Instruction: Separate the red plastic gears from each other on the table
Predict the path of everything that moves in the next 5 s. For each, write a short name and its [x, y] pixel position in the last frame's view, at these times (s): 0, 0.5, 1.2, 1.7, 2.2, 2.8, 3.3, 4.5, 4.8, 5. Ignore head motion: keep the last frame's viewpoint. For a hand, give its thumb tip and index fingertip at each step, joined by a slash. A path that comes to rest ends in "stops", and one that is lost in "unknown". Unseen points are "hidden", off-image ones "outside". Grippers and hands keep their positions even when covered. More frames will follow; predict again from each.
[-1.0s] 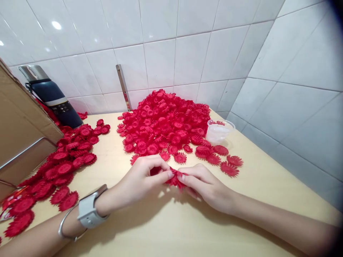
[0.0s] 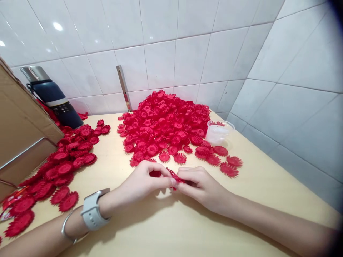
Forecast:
red plastic gear: [175, 179] [171, 182] [178, 172] [172, 166] [181, 157] stops
small stack of red gears: [155, 173] [153, 172] [152, 167] [150, 163] [154, 154] [175, 172] [175, 172] [173, 174] [172, 174] [174, 170]
left hand: [177, 183]/[175, 188] [168, 181]/[171, 188] [171, 171]/[171, 175] [163, 161]/[165, 169] [160, 155]/[159, 141] [172, 171]/[173, 171] [171, 172]/[171, 169] [170, 172]/[167, 171] [172, 173]/[169, 172] [177, 180]/[173, 171]
right hand: [173, 183]/[177, 196] [174, 184]/[180, 199] [176, 172]/[189, 185] [179, 165]/[188, 180] [181, 161]/[179, 164] [179, 173]/[183, 180] [179, 173]/[183, 186] [175, 186]/[176, 186] [176, 184]/[176, 187] [176, 176]/[177, 182]

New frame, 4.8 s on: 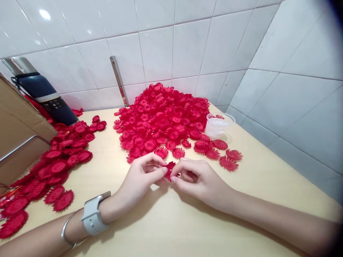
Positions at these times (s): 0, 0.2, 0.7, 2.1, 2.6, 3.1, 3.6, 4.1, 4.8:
left hand: [169, 169]/[166, 168] [175, 177]/[171, 167] [165, 170]/[157, 164] [171, 177]/[172, 175] [174, 180]/[176, 179] [169, 173]/[173, 181] [170, 172]/[176, 177] [170, 172]/[174, 179] [172, 175]/[175, 176]
right hand: [174, 180]/[174, 184] [173, 172]/[175, 178] [183, 152]/[186, 161] [171, 175]/[174, 178] [174, 179]/[178, 181] [171, 174]/[174, 180] [171, 172]/[175, 178] [171, 173]/[175, 179] [173, 177]/[176, 181]

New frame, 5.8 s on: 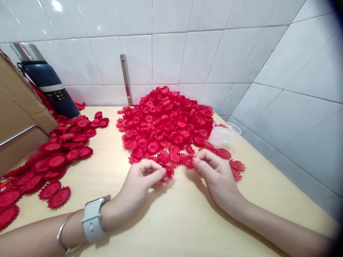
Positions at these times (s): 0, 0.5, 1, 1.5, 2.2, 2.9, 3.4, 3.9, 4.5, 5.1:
red plastic gear: hidden [163, 172] [163, 172] [163, 172] [163, 172] [163, 172] [163, 172] [163, 172] [163, 171] [167, 159]
small stack of red gears: [168, 171] [153, 150] [173, 175] [174, 174] [180, 174] [181, 189] [179, 186] [185, 154] hidden hidden
thick stack of red gears: hidden hidden hidden hidden hidden hidden hidden [132, 135] [145, 151] [149, 155]
left hand: [167, 171]/[166, 178] [156, 154]/[152, 141] [170, 173]/[170, 182] [170, 174]/[172, 177] [172, 177]/[175, 176] [179, 188]/[181, 188] [175, 183]/[178, 191] [144, 134]/[142, 136] [150, 155]/[153, 151] [162, 158]/[161, 166]
right hand: [195, 159]/[200, 167] [185, 167]/[185, 169] [182, 183]/[180, 180] [181, 174]/[178, 186] [180, 174]/[195, 193] [176, 185]/[189, 205] [184, 186]/[200, 200] [196, 150]/[208, 171] [175, 185]/[166, 180] [181, 199]/[169, 194]

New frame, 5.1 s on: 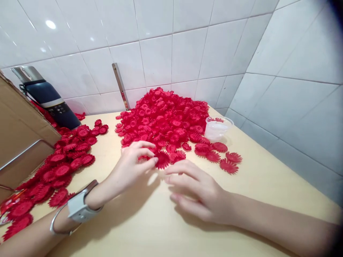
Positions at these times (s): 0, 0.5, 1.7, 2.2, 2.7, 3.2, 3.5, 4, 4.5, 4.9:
thick stack of red gears: [145, 157] [138, 150] [136, 148] [134, 147] [138, 151] [169, 171] [172, 175] [173, 175] [174, 172] [174, 171]
left hand: [157, 159]/[158, 166] [151, 147]/[151, 154] [147, 143]/[147, 149] [146, 144]/[147, 150] [149, 150]/[151, 154] [168, 179]/[168, 180] [173, 185]/[172, 182] [172, 185]/[174, 181] [171, 182]/[175, 177] [171, 181]/[176, 175]

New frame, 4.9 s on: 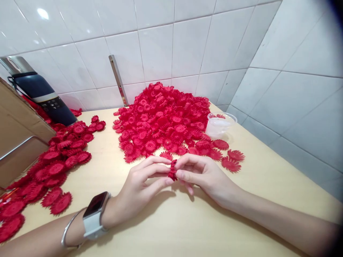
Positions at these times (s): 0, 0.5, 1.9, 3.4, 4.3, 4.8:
thin red plastic gear: hidden hidden hidden hidden [189, 171] [177, 162]
left hand: [170, 180]/[175, 174] [171, 181]/[175, 176] [172, 183]/[174, 178] [166, 180]/[173, 181] [162, 176]/[164, 183] [161, 173]/[166, 177]
right hand: [175, 174]/[177, 172] [175, 176]/[177, 173] [173, 176]/[177, 180] [178, 186]/[182, 187] [196, 170]/[206, 174] [183, 175]/[188, 181]

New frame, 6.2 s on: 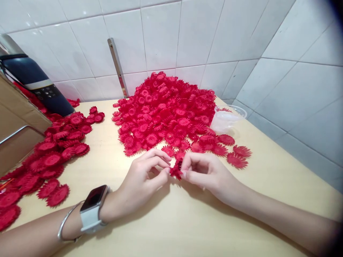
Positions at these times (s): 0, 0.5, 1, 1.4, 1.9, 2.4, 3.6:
thick stack of red gears: [176, 169] [177, 165] [194, 182] [176, 187] [175, 186] [158, 172] [155, 174]
red plastic gear: hidden [166, 164] [156, 155] [175, 166] [181, 169] [182, 164] [180, 176]
left hand: [167, 169]/[173, 178] [158, 164]/[159, 172] [151, 160]/[150, 168] [172, 184]/[175, 183] [179, 179]/[182, 174] [161, 168]/[174, 170] [167, 173]/[175, 176]
right hand: [180, 176]/[187, 179] [194, 173]/[201, 174] [196, 185]/[208, 187] [187, 177]/[185, 185] [185, 171]/[179, 166] [181, 160]/[186, 176] [176, 175]/[186, 191]

